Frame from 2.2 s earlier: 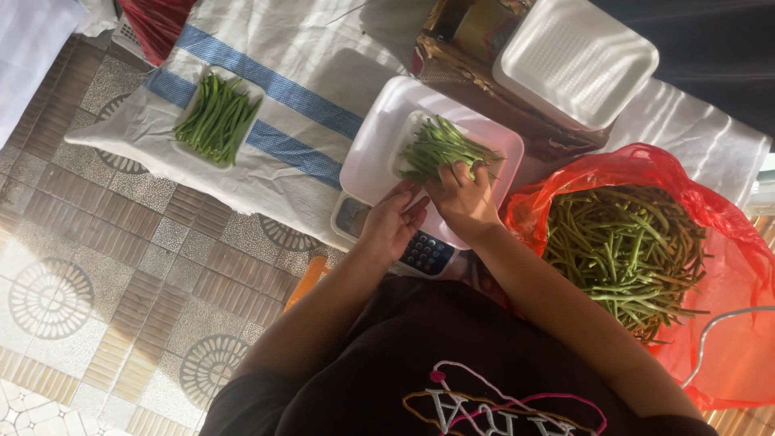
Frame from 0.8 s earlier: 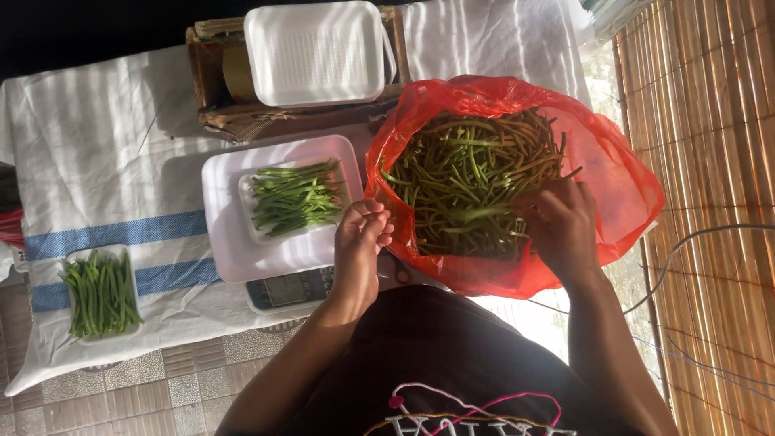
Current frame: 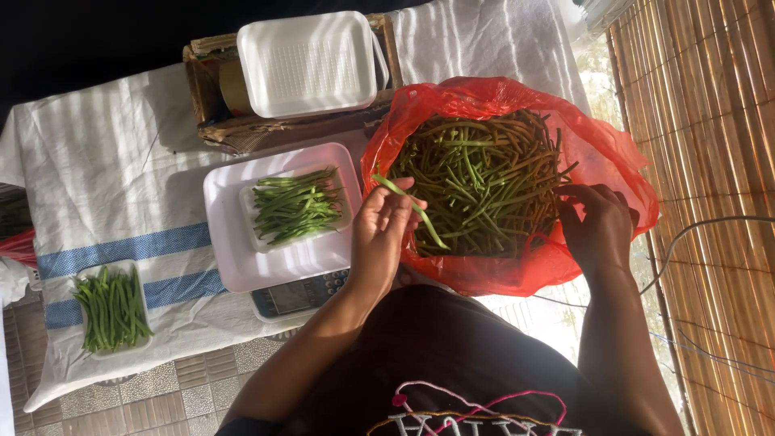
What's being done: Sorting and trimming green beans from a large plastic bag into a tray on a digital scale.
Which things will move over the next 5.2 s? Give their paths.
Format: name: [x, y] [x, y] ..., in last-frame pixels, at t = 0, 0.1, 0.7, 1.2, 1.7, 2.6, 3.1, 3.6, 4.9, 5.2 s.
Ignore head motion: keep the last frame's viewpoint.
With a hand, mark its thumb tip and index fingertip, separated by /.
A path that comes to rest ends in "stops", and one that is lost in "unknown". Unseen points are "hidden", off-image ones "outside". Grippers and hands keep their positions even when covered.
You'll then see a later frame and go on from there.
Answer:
small bunch of green beans: [414, 208] [419, 208] [427, 215] [465, 203] [445, 217] [451, 206] [373, 210] [298, 251] hidden hidden
left hand: [409, 198]/[413, 185] [413, 199]/[420, 189] [425, 204]/[435, 203] [475, 211]/[476, 205] [448, 199]/[451, 192] [450, 203]/[453, 196] [386, 213]/[390, 207] [300, 254]/[305, 244] [342, 243]/[344, 236] [369, 224]/[374, 220]
right hand: [565, 204]/[558, 192] [551, 200]/[551, 188] [568, 175]/[554, 179] [476, 214]/[481, 205] [493, 190]/[490, 187] [469, 199]/[469, 190] [393, 229]/[389, 213] [317, 251]/[308, 248] [449, 156]/[441, 140] [550, 182]/[540, 173]

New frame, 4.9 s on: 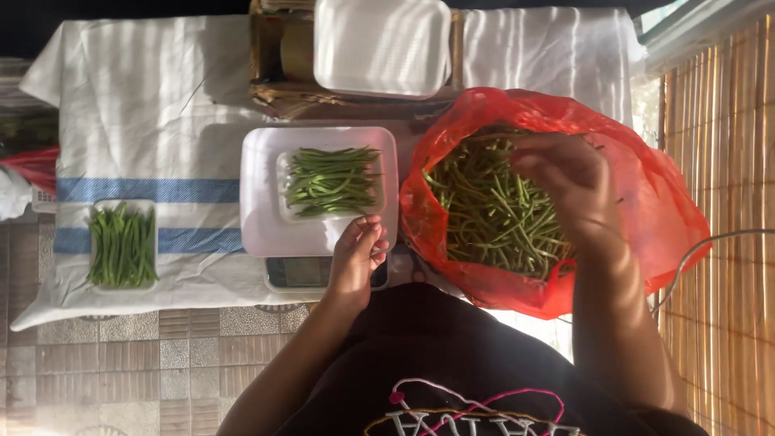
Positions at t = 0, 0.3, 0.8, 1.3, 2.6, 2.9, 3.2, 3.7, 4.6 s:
small bunch of green beans: hidden hidden hidden [555, 226] [570, 205] [515, 203] [503, 206] [504, 195] [323, 194]
left hand: [376, 227]/[377, 221] [411, 214]/[414, 211] [421, 221]/[425, 216] [548, 230]/[551, 222] [561, 217]/[565, 209] [513, 183]/[522, 180] [510, 195]/[519, 181] [507, 200]/[512, 186] [311, 232]/[311, 219]
right hand: [516, 162]/[511, 145] [599, 210]/[591, 198] [555, 238]/[552, 230] [564, 218]/[569, 217] [585, 195]/[582, 186] [561, 219]/[558, 210] [546, 220]/[547, 213] [519, 216]/[524, 208] [335, 194]/[329, 186]

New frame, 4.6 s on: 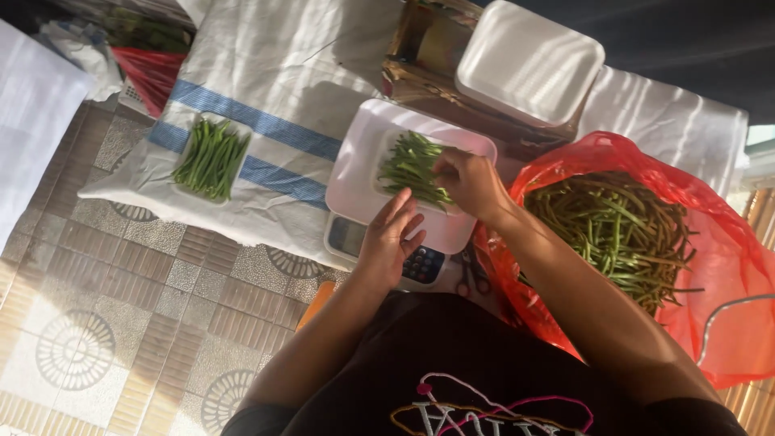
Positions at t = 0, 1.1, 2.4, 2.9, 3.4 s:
left hand: [411, 206]/[408, 194] [464, 222]/[468, 225] [599, 248]/[602, 234] [611, 255]/[608, 251] [620, 255]/[621, 249]
right hand: [435, 181]/[433, 172] [706, 274]/[714, 257] [679, 269]/[678, 263] [672, 262]/[673, 257] [615, 267]/[619, 258]

